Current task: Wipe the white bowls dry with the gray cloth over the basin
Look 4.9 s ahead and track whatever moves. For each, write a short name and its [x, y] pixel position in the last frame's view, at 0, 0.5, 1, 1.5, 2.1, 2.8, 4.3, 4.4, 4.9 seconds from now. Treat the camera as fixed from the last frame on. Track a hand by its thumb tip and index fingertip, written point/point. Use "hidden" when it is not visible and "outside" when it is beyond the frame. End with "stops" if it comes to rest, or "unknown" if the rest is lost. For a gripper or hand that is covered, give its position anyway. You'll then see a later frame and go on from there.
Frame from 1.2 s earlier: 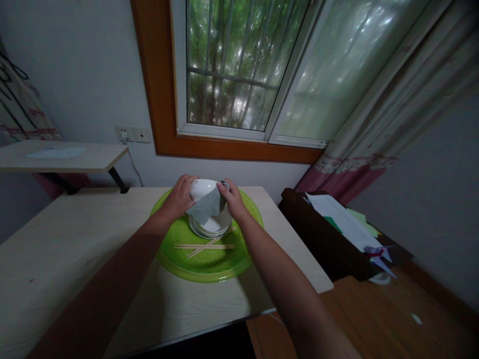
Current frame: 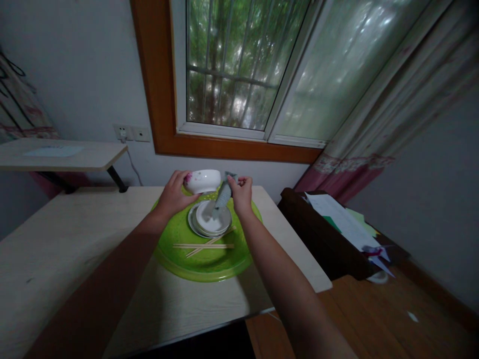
white bowl with pink flower pattern: [203, 181] [202, 185] [202, 183] [198, 185] [201, 184] [203, 186] [201, 192] stops
gray cloth: [223, 193] [216, 175] [218, 184] [200, 172] [215, 175] [220, 192] [221, 198] [220, 197] [220, 194]
right hand: [228, 177]/[238, 179] [217, 183]/[215, 181] [223, 179]/[217, 174] [208, 189]/[199, 178] [218, 184]/[212, 174] [221, 181]/[217, 177] [206, 197]/[212, 178] [205, 199]/[212, 178] [206, 194]/[212, 179]

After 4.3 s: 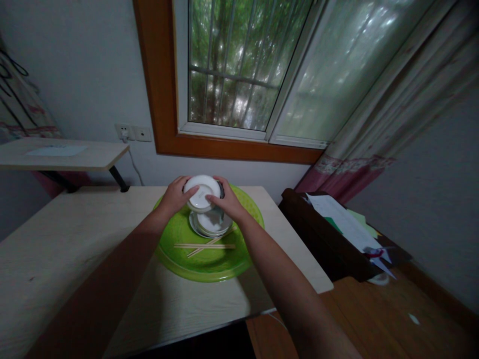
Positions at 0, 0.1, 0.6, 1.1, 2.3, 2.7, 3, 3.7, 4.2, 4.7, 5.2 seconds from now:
white bowl with pink flower pattern: [202, 192] [202, 192] [202, 193] [202, 193] [195, 188] [190, 185] [189, 190] [190, 196] [189, 206] stops
gray cloth: [222, 198] [222, 197] [222, 194] [221, 193] [216, 182] [220, 191] [226, 204] [226, 216] [227, 217] [227, 215] [224, 210]
left hand: [198, 187]/[195, 181] [197, 187]/[195, 181] [198, 187]/[195, 181] [198, 187]/[195, 181] [186, 185]/[191, 174] [179, 189]/[183, 174] [182, 183]/[182, 176] [184, 182]/[186, 180] [189, 190]/[192, 190] [184, 191]/[185, 194] [183, 193]/[190, 188]
right hand: [207, 197]/[214, 178] [206, 199]/[213, 178] [208, 194]/[213, 179] [208, 193]/[213, 178] [204, 200]/[192, 187] [227, 190]/[218, 181] [221, 189]/[224, 196] [228, 213]/[225, 211] [223, 209]/[220, 208] [222, 204]/[222, 206] [219, 195]/[218, 198]

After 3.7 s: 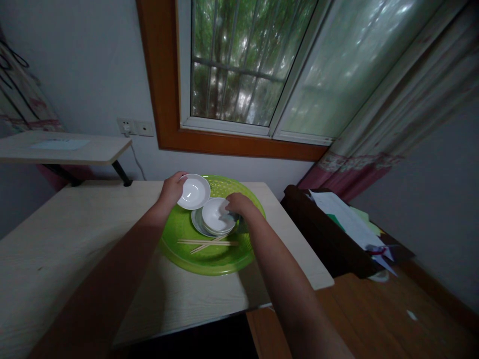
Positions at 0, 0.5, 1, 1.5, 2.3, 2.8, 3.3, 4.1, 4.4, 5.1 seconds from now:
white bowl with pink flower pattern: [192, 191] [192, 201] [190, 202] [189, 204] [186, 210] stops
white bowl with pink flower pattern: [218, 214] [221, 217] [223, 215] [220, 205] [217, 194] [210, 194] stops
gray cloth: [228, 211] [229, 213] [229, 210] [227, 206] [227, 200] [228, 193] [209, 198] [204, 197] [204, 194] [220, 187]
left hand: [187, 177]/[189, 176] [191, 186]/[194, 185] [186, 186]/[187, 189] [185, 188]/[192, 183] [208, 196]/[208, 180] [200, 183]/[199, 180] stops
right hand: [230, 209]/[227, 207] [225, 205]/[222, 204] [225, 200]/[224, 201] [221, 190]/[220, 194] [227, 181]/[225, 182] [231, 172]/[238, 170] [209, 187]/[215, 192] [206, 203]/[201, 199] [207, 198]/[205, 194] [234, 175]/[231, 178]

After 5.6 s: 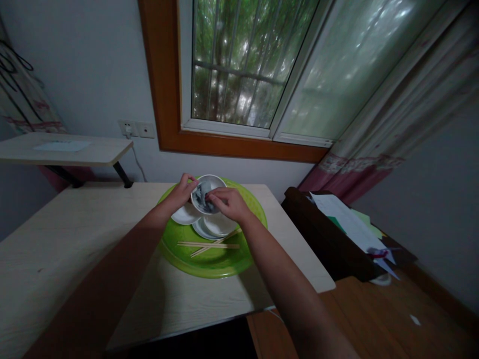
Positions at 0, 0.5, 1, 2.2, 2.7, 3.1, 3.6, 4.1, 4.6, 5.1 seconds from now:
white bowl with pink flower pattern: [208, 194] [207, 192] [208, 188] [207, 189] [207, 188] [205, 186] [208, 190] [206, 187] stops
gray cloth: [204, 194] [206, 189] [205, 190] [198, 187] [201, 193] [196, 194] [199, 191] [202, 191] [195, 193] [195, 189]
left hand: [198, 181]/[195, 182] [198, 181]/[195, 180] [195, 179]/[192, 178] [194, 178]/[198, 177] [194, 178]/[196, 177] [191, 176]/[195, 175] [196, 179]/[199, 179] [195, 179]/[197, 174] stops
right hand: [210, 196]/[206, 204] [202, 197]/[205, 193] [203, 203]/[204, 205] [192, 218]/[193, 192] [203, 206]/[205, 198] [202, 204]/[195, 198] [200, 211]/[196, 189] [202, 207]/[206, 199] [200, 206]/[195, 194] [197, 212]/[190, 194]

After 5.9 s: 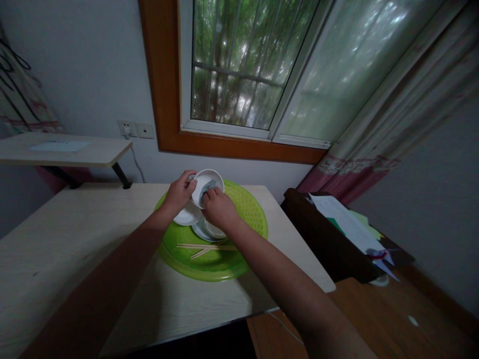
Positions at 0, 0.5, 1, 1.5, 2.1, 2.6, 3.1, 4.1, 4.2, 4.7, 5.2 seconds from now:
gray cloth: [208, 188] [202, 186] [209, 189] [200, 187] [201, 195] [204, 189] [203, 188] [195, 186] [196, 187] [196, 185] [209, 183]
right hand: [205, 205]/[206, 200] [199, 212]/[192, 191] [206, 203]/[205, 201] [196, 216]/[194, 191] [200, 211]/[200, 204] [197, 213]/[198, 187] [206, 206]/[206, 198] [204, 200]/[197, 193] [204, 200]/[199, 197] [192, 214]/[188, 193] [202, 204]/[207, 194]

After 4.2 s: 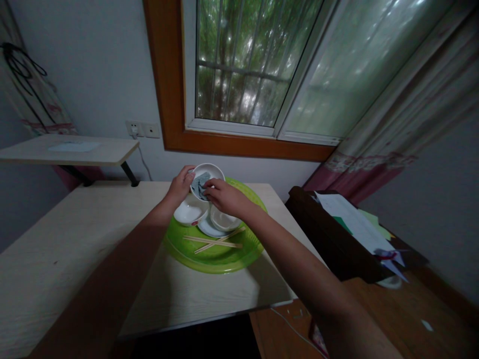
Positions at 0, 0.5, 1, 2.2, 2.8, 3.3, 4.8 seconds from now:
gray cloth: [200, 184] [200, 183] [212, 181] [213, 179] [200, 185] [209, 179] [201, 186]
right hand: [208, 197]/[202, 195] [197, 211]/[193, 191] [206, 201]/[211, 192] [203, 201]/[209, 190] [194, 210]/[192, 193] [198, 205]/[206, 180] [193, 214]/[195, 187]

